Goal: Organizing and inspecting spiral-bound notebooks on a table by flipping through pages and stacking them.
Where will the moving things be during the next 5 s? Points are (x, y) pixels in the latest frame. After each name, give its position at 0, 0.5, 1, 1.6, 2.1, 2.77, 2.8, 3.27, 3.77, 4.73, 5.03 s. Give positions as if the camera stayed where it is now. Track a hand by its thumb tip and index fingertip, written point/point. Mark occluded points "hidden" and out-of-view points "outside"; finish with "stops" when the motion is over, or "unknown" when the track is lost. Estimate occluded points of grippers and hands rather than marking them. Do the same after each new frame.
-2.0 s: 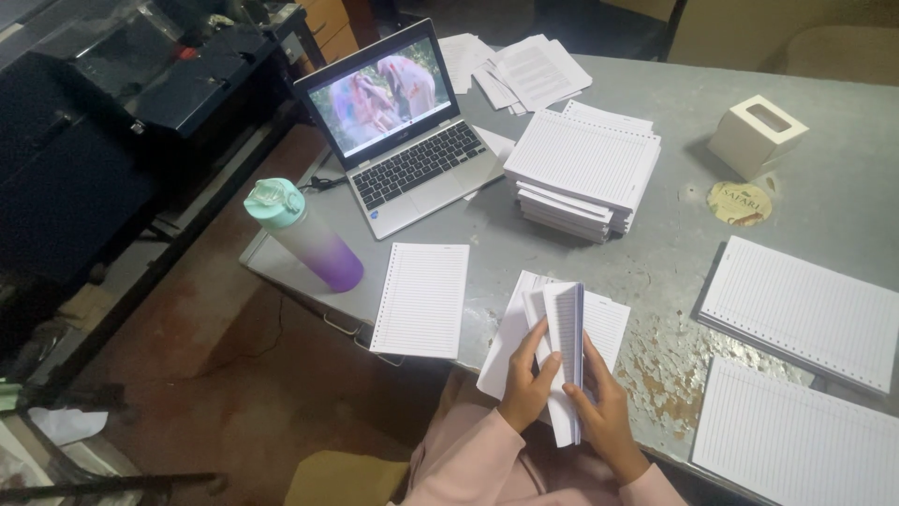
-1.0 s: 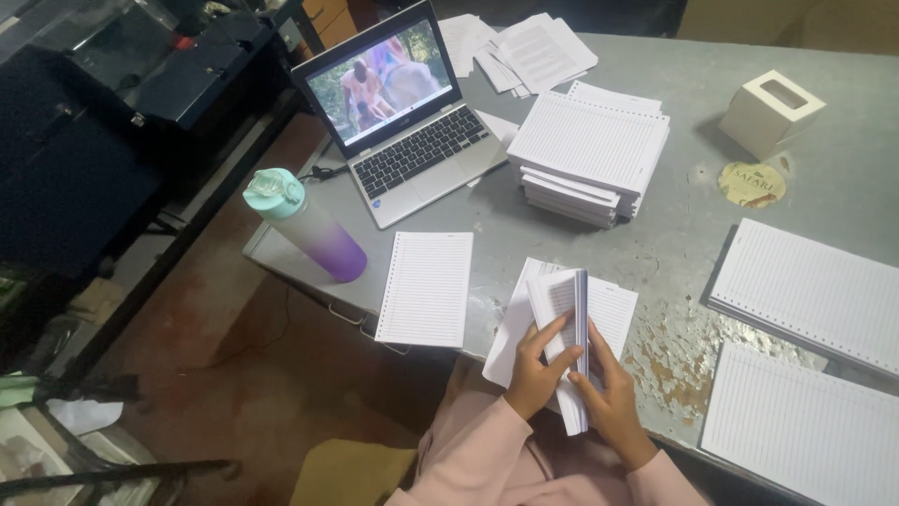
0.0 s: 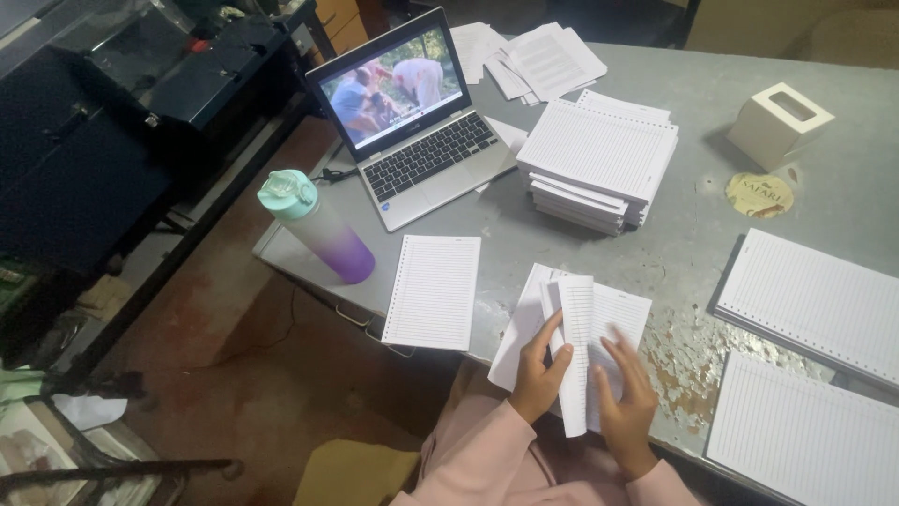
bundle of lined punched pages: (573, 351) (584, 355) (590, 366) (589, 353) (589, 375) (582, 365) (582, 365) (784, 445) (866, 471) (817, 455) (817, 455)
bundle of lined punched pages: (604, 326) (604, 326) (604, 326) (604, 326) (604, 326) (604, 326) (604, 326) (604, 326) (604, 326) (604, 326) (569, 352)
left hand: (568, 343)/(566, 309) (575, 351)/(561, 301) (543, 345)/(557, 328) (533, 360)/(523, 332) (535, 373)/(523, 341) (522, 365)/(519, 353) (521, 365)/(520, 354) (556, 393)/(569, 387) (543, 386)/(557, 381) (524, 352)/(538, 348) (569, 350)/(553, 311)
right hand: (596, 367)/(602, 341) (630, 367)/(621, 342) (622, 369)/(617, 362) (642, 379)/(644, 361) (630, 389)/(635, 378) (629, 390)/(627, 378) (632, 392)/(627, 380) (830, 482)/(835, 459) outside (823, 472)/(796, 476) (607, 449)/(589, 445)

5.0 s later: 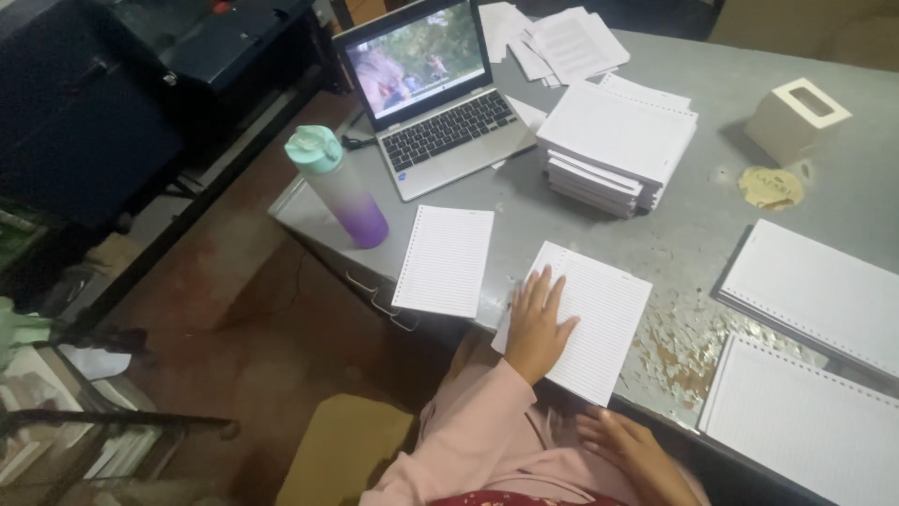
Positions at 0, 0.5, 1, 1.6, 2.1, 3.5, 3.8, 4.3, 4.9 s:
bundle of lined punched pages: (576, 320) (587, 373) (555, 368) (616, 335) (603, 351) (599, 341) (586, 343) (590, 352) (587, 386)
left hand: (576, 319)/(563, 281) (531, 351)/(522, 318) (511, 378)/(514, 355) (535, 334)/(529, 313) (557, 337)/(547, 302) (529, 337)/(515, 314) (519, 351)/(520, 333) (549, 387)/(549, 375) (540, 384)/(542, 390)
right hand: (605, 415)/(588, 413) (598, 415)/(588, 411) (601, 402)/(595, 400) (661, 371)/(669, 359) (647, 365)/(663, 318) (643, 373)/(652, 364) (627, 376)/(634, 359) (601, 389)/(606, 373) (609, 409)/(620, 389)

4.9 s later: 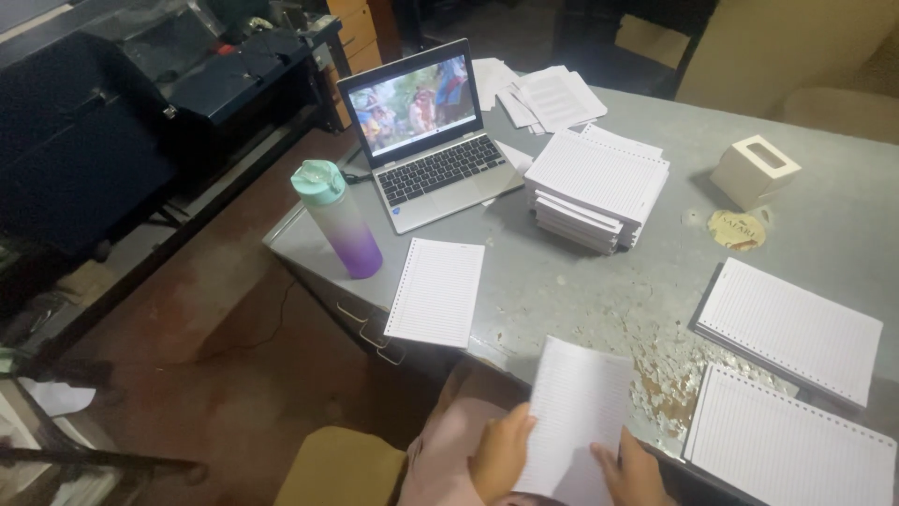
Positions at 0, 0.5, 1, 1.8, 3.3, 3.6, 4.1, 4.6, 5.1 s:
bundle of lined punched pages: (576, 419) (570, 419) (573, 418) (600, 418) (570, 416) (578, 382) (580, 358) stops
left hand: (529, 417)/(531, 424) (529, 419)/(536, 406) (531, 424)/(530, 404) (547, 422)/(542, 404) (530, 431)/(516, 405) (534, 384)/(521, 357) (570, 340)/(576, 324) (575, 343)/(587, 341) (578, 339)/(588, 337)
right hand: (596, 444)/(606, 425) (599, 441)/(607, 429) (606, 442)/(607, 432) (610, 439)/(628, 447) (598, 449)/(610, 444) (606, 402)/(605, 398) (607, 372)/(612, 369) (611, 364)/(624, 336) (616, 353)/(607, 339)

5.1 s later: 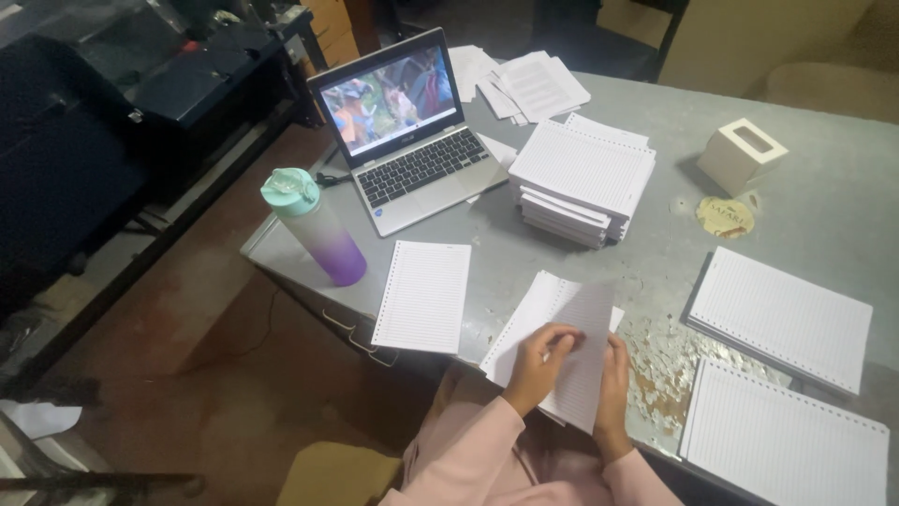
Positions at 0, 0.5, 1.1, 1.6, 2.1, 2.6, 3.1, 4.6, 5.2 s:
left hand: (570, 337)/(579, 334) (561, 344)/(574, 328) (573, 343)/(576, 328) (574, 344)/(577, 328) (573, 344)/(577, 330) (563, 337)/(562, 351) (563, 338)/(565, 345) (552, 338)/(568, 319) (567, 341)/(568, 317)
right hand: (608, 348)/(599, 334) (562, 370)/(590, 323) stops

